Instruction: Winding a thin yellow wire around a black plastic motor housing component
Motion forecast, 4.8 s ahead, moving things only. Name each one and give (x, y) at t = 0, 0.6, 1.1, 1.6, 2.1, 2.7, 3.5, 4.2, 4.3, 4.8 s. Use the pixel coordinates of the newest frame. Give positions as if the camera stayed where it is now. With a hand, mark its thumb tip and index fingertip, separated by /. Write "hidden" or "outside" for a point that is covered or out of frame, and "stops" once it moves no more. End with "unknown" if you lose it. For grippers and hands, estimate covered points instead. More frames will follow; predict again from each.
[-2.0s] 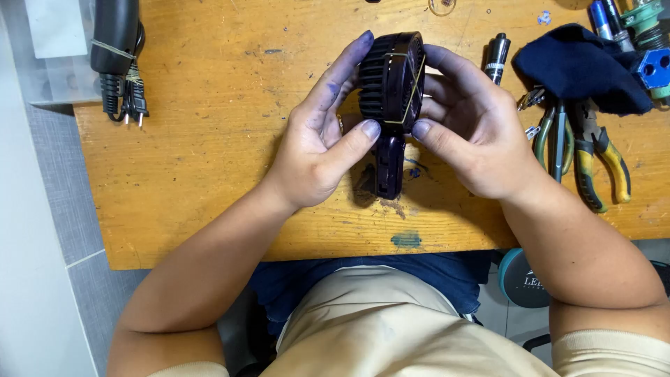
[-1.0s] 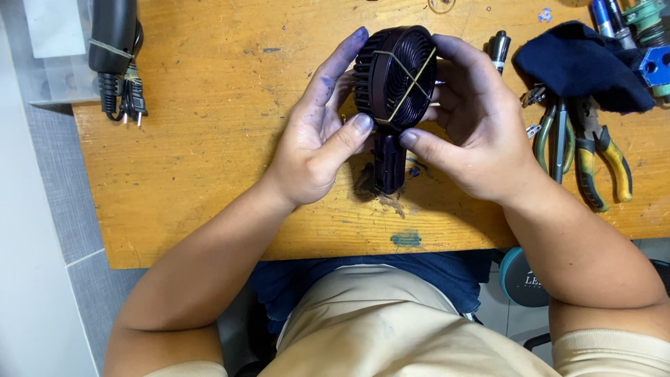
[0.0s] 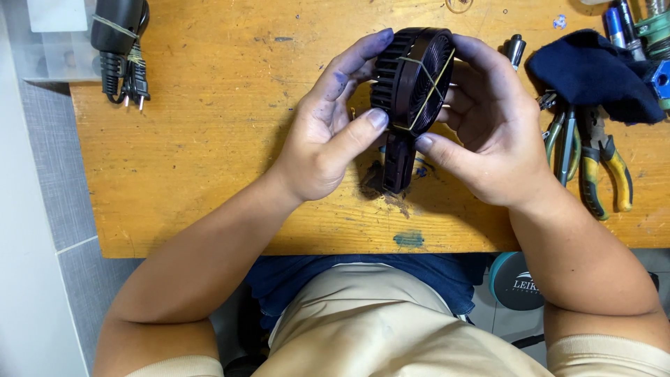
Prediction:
black plastic handheld fan housing: (409, 96) (409, 101) (408, 105) (409, 104) (403, 106) (381, 117) (384, 121) stops
thin yellow elastic wire: (432, 84) (429, 93) (427, 104) (427, 105) (419, 109) (369, 107) (373, 111) stops
left hand: (382, 112)/(381, 39) (377, 109)/(382, 46) (375, 109)/(385, 45) (365, 97)/(385, 45) (360, 91)/(380, 49) (352, 83)/(392, 56) (350, 83)/(401, 79) (353, 93)/(401, 89) (355, 95)/(403, 91) (364, 104)/(397, 71)
right hand: (424, 143)/(453, 43) (420, 149)/(452, 50) (426, 148)/(455, 54) (423, 148)/(457, 54) (417, 151)/(453, 59) (409, 152)/(434, 84) (432, 133)/(436, 88) (425, 136)/(435, 85) (424, 135)/(435, 83) (428, 136)/(435, 92)

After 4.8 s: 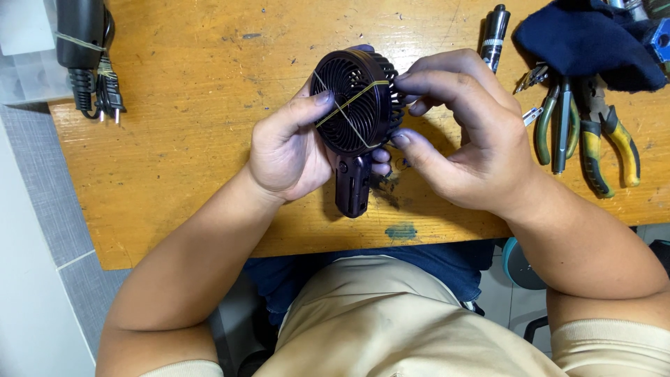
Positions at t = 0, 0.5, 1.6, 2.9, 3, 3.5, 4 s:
black plastic handheld fan housing: (356, 117) (354, 122) (358, 127) (374, 88) (376, 86) (376, 88) (372, 91)
thin yellow elastic wire: (342, 107) (342, 110) (354, 118) (386, 77) (392, 76) (382, 82) (370, 94)
left hand: (331, 100)/(368, 60) (335, 103)/(372, 61) (343, 112)/(376, 67) (369, 124)/(335, 9) (373, 125)/(345, 23) (366, 123)/(348, 29) (362, 127)/(347, 30)
right hand: (399, 129)/(402, 81) (401, 131)/(401, 93) (415, 113)/(407, 108) (440, 84)/(445, 55) (413, 98)/(431, 61) (414, 107)/(505, 34) (433, 117)/(488, 98)

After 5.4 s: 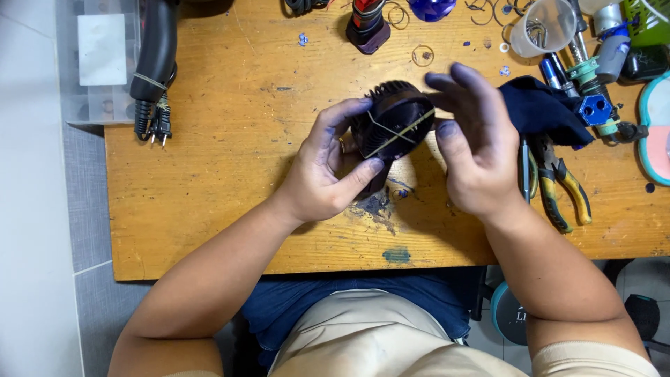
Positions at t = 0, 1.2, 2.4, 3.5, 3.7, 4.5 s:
black plastic handheld fan housing: (392, 130) (403, 140) (374, 117) (383, 111) (396, 124) (379, 114)
thin yellow elastic wire: (399, 134) (406, 136) (373, 108) (383, 101) (400, 126) (385, 116)
left hand: (374, 162)/(364, 106) (382, 161)/(374, 102) (356, 137)/(341, 79) (367, 136)/(348, 78) (379, 162)/(366, 99) (361, 141)/(358, 94)
right hand: (447, 127)/(457, 69) (501, 85)/(427, 84) (433, 124)/(431, 84) (426, 121)/(420, 85) (421, 126)/(420, 82) (418, 132)/(435, 120)

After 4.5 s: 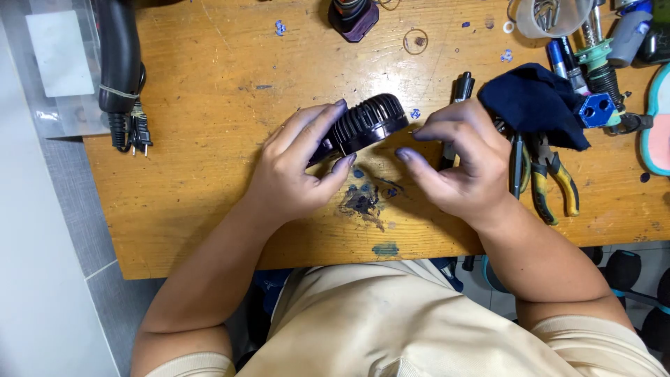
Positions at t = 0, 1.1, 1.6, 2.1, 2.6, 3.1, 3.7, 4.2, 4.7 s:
black plastic handheld fan housing: (362, 126) (380, 132) (379, 136) (379, 137) (382, 135) (376, 131) (377, 136) (370, 146) (352, 151)
thin yellow elastic wire: (368, 128) (386, 129) (386, 134) (386, 135) (367, 125) (378, 129) (379, 131) (370, 138) (342, 136)
left hand: (345, 152)/(339, 106) (364, 169)/(372, 140) (367, 169)/(382, 152) (371, 165)/(377, 149) (367, 165)/(366, 137) (356, 155)/(344, 106) (344, 140)/(357, 113) (350, 145)/(353, 100) (331, 125)/(344, 93)
right hand: (403, 147)/(421, 134) (416, 140)/(422, 143) (413, 145)/(423, 147) (412, 151)/(417, 150) (411, 146)/(417, 145) (418, 134)/(418, 84) (413, 124)/(398, 95) (406, 123)/(393, 92) (373, 172)/(372, 129)

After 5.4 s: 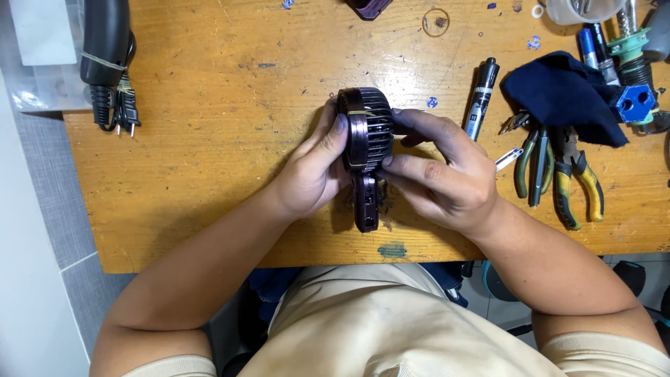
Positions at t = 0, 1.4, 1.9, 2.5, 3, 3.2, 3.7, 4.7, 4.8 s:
black plastic handheld fan housing: (364, 143) (364, 143) (363, 142) (362, 143) (387, 122) (387, 138) (404, 120) (401, 130) (400, 131)
thin yellow elastic wire: (353, 115) (364, 126) (364, 127) (365, 130) (402, 120) (404, 116) (421, 97) (417, 111) (417, 112)
left hand: (346, 124)/(358, 93) (344, 127)/(352, 87) (346, 129)/(353, 85) (350, 135)/(361, 93) (372, 167)/(358, 66) (390, 179)/(354, 109) (390, 184)/(375, 147) (388, 184)/(369, 147) (389, 185)/(362, 141)
right hand: (385, 163)/(386, 162) (383, 161)/(383, 154) (383, 169)/(389, 140) (378, 175)/(410, 128) (456, 130)/(429, 86) (412, 141)/(391, 95) (425, 125)/(410, 87) (424, 136)/(407, 89) (424, 136)/(407, 89)

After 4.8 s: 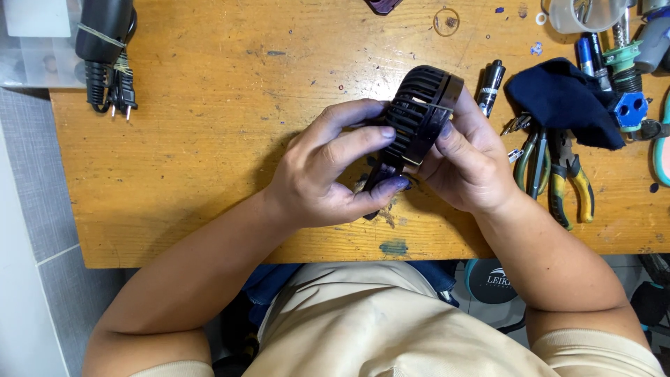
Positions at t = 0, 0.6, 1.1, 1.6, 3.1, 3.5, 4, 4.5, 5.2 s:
black plastic handheld fan housing: (417, 125) (413, 126) (410, 126) (405, 127) (398, 118) (392, 118) (387, 119) (382, 113) (373, 108)
thin yellow elastic wire: (434, 106) (430, 107) (426, 110) (420, 115) (397, 117) (396, 109) (401, 121) (405, 119) (418, 135)
left hand: (404, 178)/(384, 130) (403, 176)/(392, 126) (403, 175)/(390, 124) (400, 177)/(388, 118) (365, 111)/(369, 77) (364, 110)/(371, 78) (392, 150)/(370, 102) (389, 141)/(364, 96) (382, 138)/(353, 86)
right hand: (439, 131)/(420, 84) (437, 128)/(419, 83) (436, 131)/(416, 85) (434, 130)/(414, 91) (447, 110)/(436, 67) (439, 106)/(421, 76) (408, 134)/(419, 128) (431, 156)/(436, 157) (490, 223)/(562, 249)

